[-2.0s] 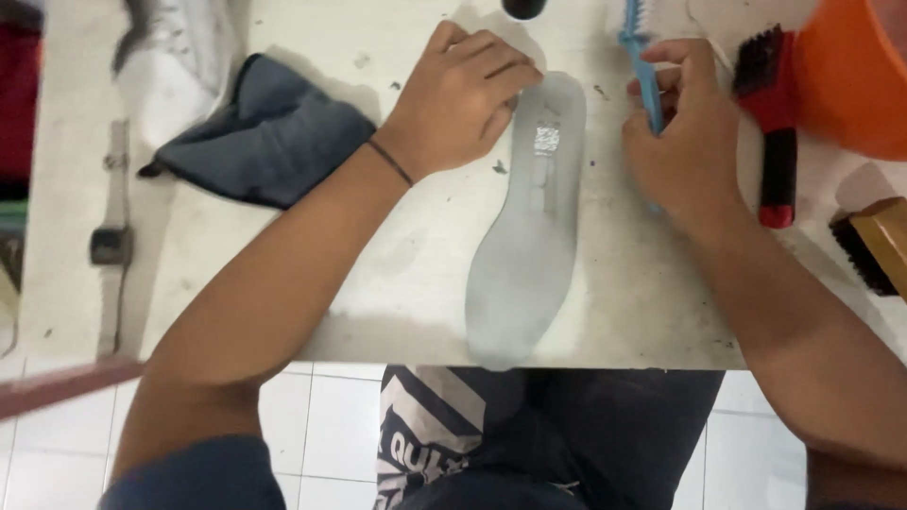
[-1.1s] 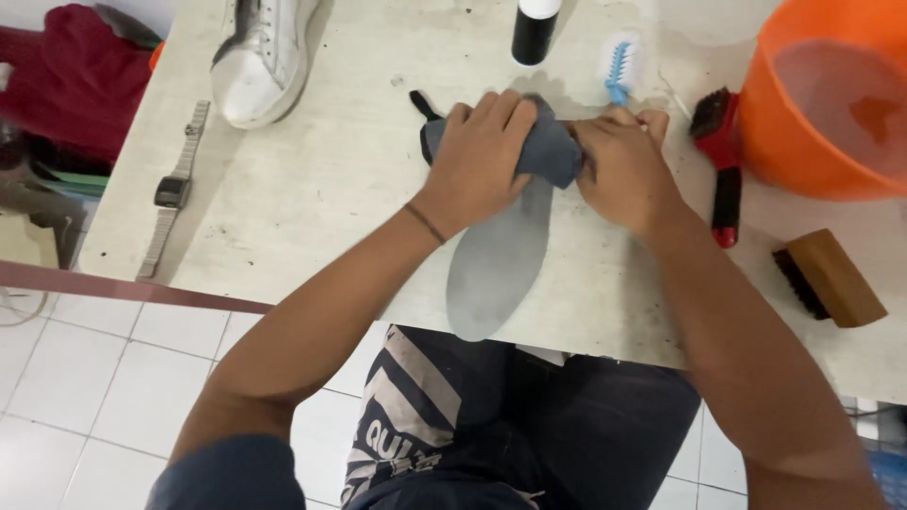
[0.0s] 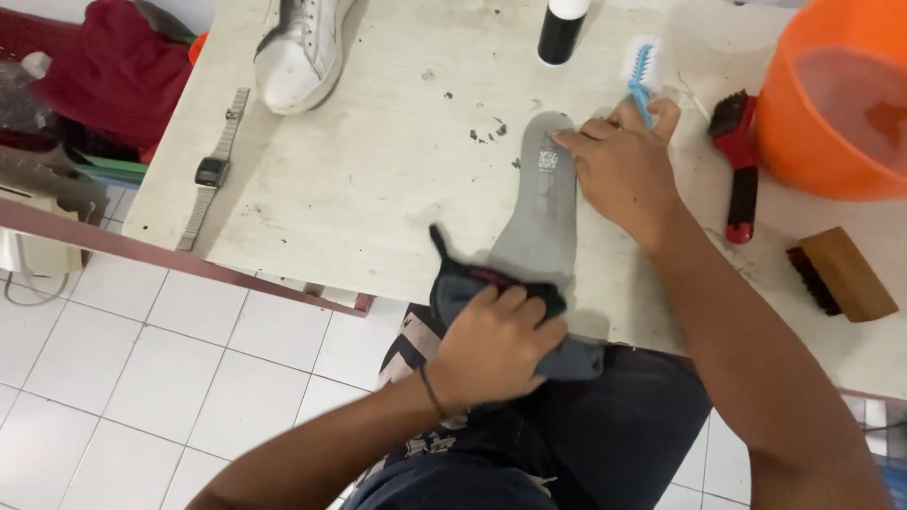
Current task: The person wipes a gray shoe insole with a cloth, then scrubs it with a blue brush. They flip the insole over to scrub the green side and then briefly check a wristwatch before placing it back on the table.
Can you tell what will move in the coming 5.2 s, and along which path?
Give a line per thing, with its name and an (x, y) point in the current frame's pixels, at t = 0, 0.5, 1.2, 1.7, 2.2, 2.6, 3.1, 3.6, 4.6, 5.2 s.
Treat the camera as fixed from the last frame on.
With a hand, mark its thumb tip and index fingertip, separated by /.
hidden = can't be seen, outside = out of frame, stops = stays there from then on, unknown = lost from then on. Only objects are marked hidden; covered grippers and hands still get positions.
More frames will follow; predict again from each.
gray and green shoe insole: (541, 227) (542, 194) (547, 166) (539, 227) (530, 229) (583, 245) (502, 8) (477, 28) (481, 39) (481, 54)
dark gray cloth: (503, 312) (537, 243) (552, 203) (549, 127) (433, 68) (387, 58) stops
blue brush with white bristles: (641, 102) (636, 99) (639, 124) stops
left hand: (540, 366)/(544, 337) (576, 290)/(582, 264) (591, 241)/(600, 209) (601, 153)/(597, 120) (483, 70)/(471, 50) (487, 113)/(559, 60) (479, 13)/(535, 47) outside/(508, 44) outside/(507, 31) outside/(508, 34)
right hand: (587, 144)/(556, 140) (606, 114)/(591, 107) (485, 299)/(532, 321) (499, 292)/(539, 325) (462, 361)/(490, 307) (731, 277)/(696, 316) (532, 145)/(526, 137) (497, 192)/(515, 110) (506, 152)/(511, 109) (451, 329)/(439, 251)

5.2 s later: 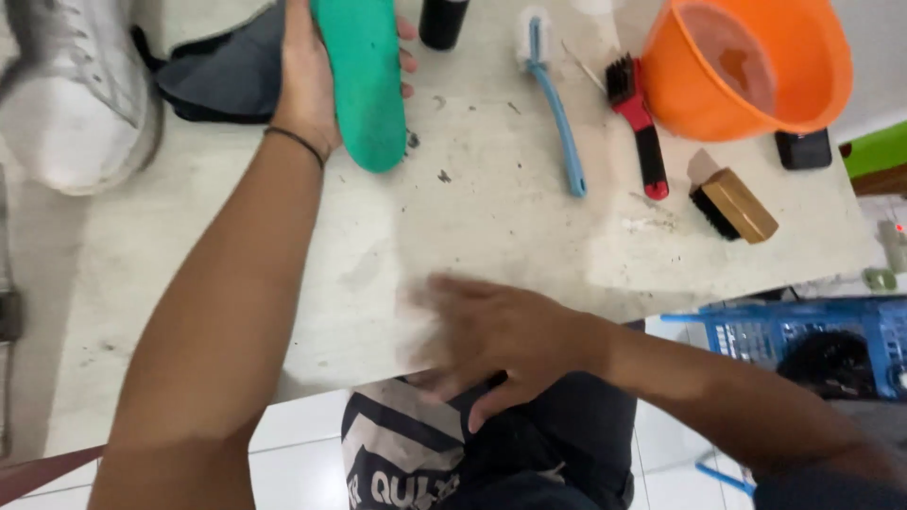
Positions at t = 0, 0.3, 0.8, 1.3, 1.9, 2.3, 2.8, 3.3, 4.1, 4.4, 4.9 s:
gray and green shoe insole: (363, 50) (361, 60) (372, 85) (377, 67) (376, 27) (356, 24) (370, 23) (399, 63) (486, 157) stops
blue brush with white bristles: (556, 102) (556, 102) (556, 102) (556, 102) (556, 102) (556, 102) (556, 102) (556, 102) (544, 88) (547, 108) (546, 94)
wooden brush with black bristles: (734, 207) (734, 207) (734, 207) (734, 207) (706, 194) (570, 88) (541, 99) (611, 226) (769, 199) stops
left hand: outside/(405, 25) outside/(402, 22) outside/(399, 14) outside/(410, 26) outside/(419, 33) outside/(396, 16) outside/(403, 16) (378, 25)/(429, 51) (382, 66)/(378, 64) (375, 53)/(371, 45) (443, 113)/(404, 30)
right hand: (462, 397)/(412, 313) (452, 324)/(438, 228) (445, 476)/(392, 388) (456, 409)/(448, 359) (732, 180)/(707, 157) (645, 17)/(536, 58) (535, 104)/(523, 51) (619, 233)/(619, 180) (531, 104)/(566, 20) (537, 105)/(550, 21) (541, 91)/(543, 35)

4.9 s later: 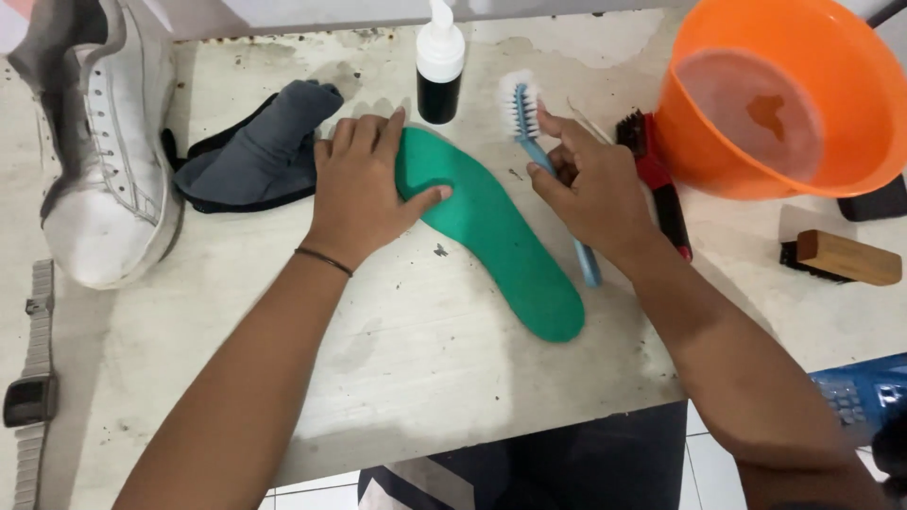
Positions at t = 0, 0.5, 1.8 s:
gray and green shoe insole: (492, 227) (454, 302) (448, 260)
blue brush with white bristles: (547, 167) (503, 196) (514, 294)
left hand: (442, 190)/(402, 115) (447, 247)/(461, 165) (429, 181)/(436, 147)
right hand: (538, 168)/(537, 114) (510, 196)/(499, 185) (522, 264)/(516, 268)

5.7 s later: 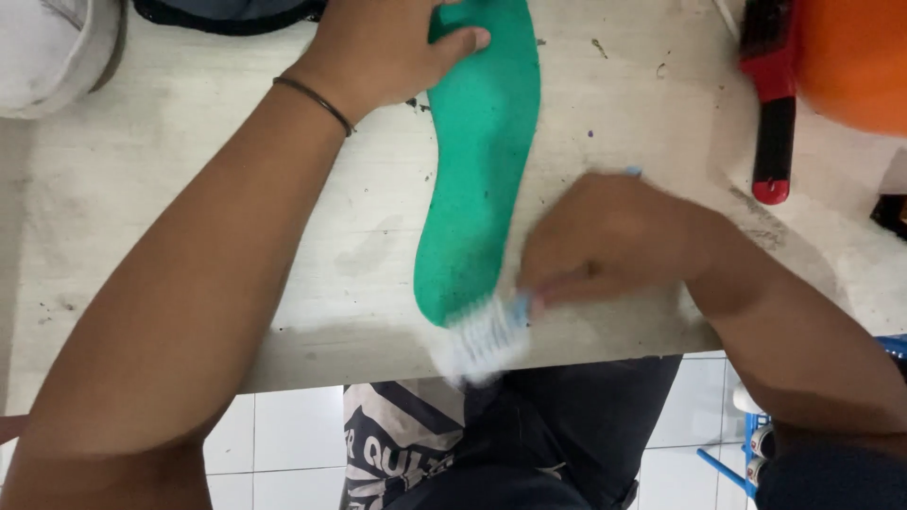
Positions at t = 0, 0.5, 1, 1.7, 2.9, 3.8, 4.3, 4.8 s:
gray and green shoe insole: hidden hidden (462, 156) (473, 150) hidden (474, 179) (472, 205) (488, 198)
blue brush with white bristles: (531, 297) (569, 264) (546, 227) (594, 76) (671, 23) (636, 32) (559, 143) (604, 28)
right hand: (532, 289)/(517, 277) (564, 254)/(554, 242) (550, 241)/(537, 215) (578, 81)/(588, 68) (614, 40)/(651, 52) (593, 48)/(641, 45) (564, 140)/(578, 119) (565, 60)/(597, 52)

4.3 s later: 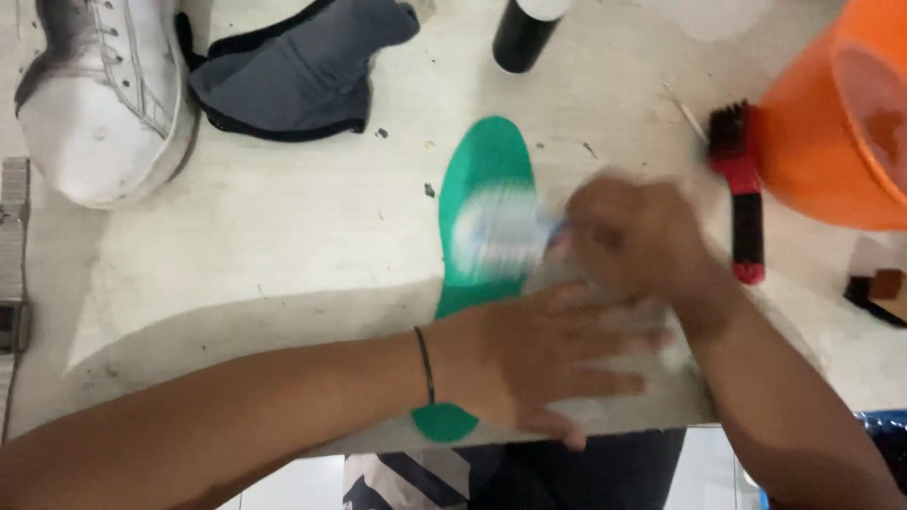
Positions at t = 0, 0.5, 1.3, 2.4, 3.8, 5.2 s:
gray and green shoe insole: (479, 283) (499, 281) (485, 283) (484, 277) (506, 268) (494, 276)
blue brush with white bristles: (556, 231) (589, 139) (588, 136) (611, 121) (549, 179) (516, 216)
left hand: (586, 442)/(634, 387) (579, 458)/(621, 396) (574, 447)/(614, 391) stops
right hand: (559, 229)/(571, 211) (558, 163)/(585, 157) (552, 152)/(582, 147) (577, 132)/(613, 123) (529, 192)/(544, 196) (534, 196)/(542, 180)

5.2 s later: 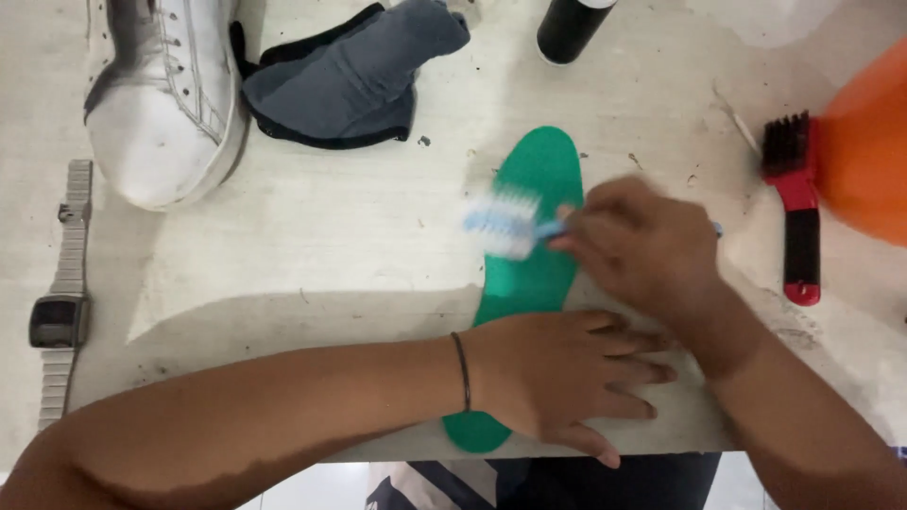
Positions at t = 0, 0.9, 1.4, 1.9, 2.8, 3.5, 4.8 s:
gray and green shoe insole: (524, 286) (515, 289) (546, 269) (558, 263) (521, 293) stops
blue brush with white bristles: (556, 228) (568, 236) (672, 118) (657, 147) (667, 167) (660, 177) (670, 164)
silver digital wristwatch: (57, 322) (57, 322) (57, 322) (57, 322) (57, 322) (62, 324) outside
left hand: (616, 464)/(648, 412) (614, 464)/(648, 412) (621, 464)/(661, 414) (629, 449)/(671, 412) (199, 332)/(131, 294) (95, 338)/outside outside
right hand: (575, 208)/(584, 192) (580, 204)/(587, 206) (665, 137)/(674, 143) (660, 200)/(663, 214) (649, 172)/(680, 159) (641, 180)/(665, 167) (651, 174)/(681, 155)

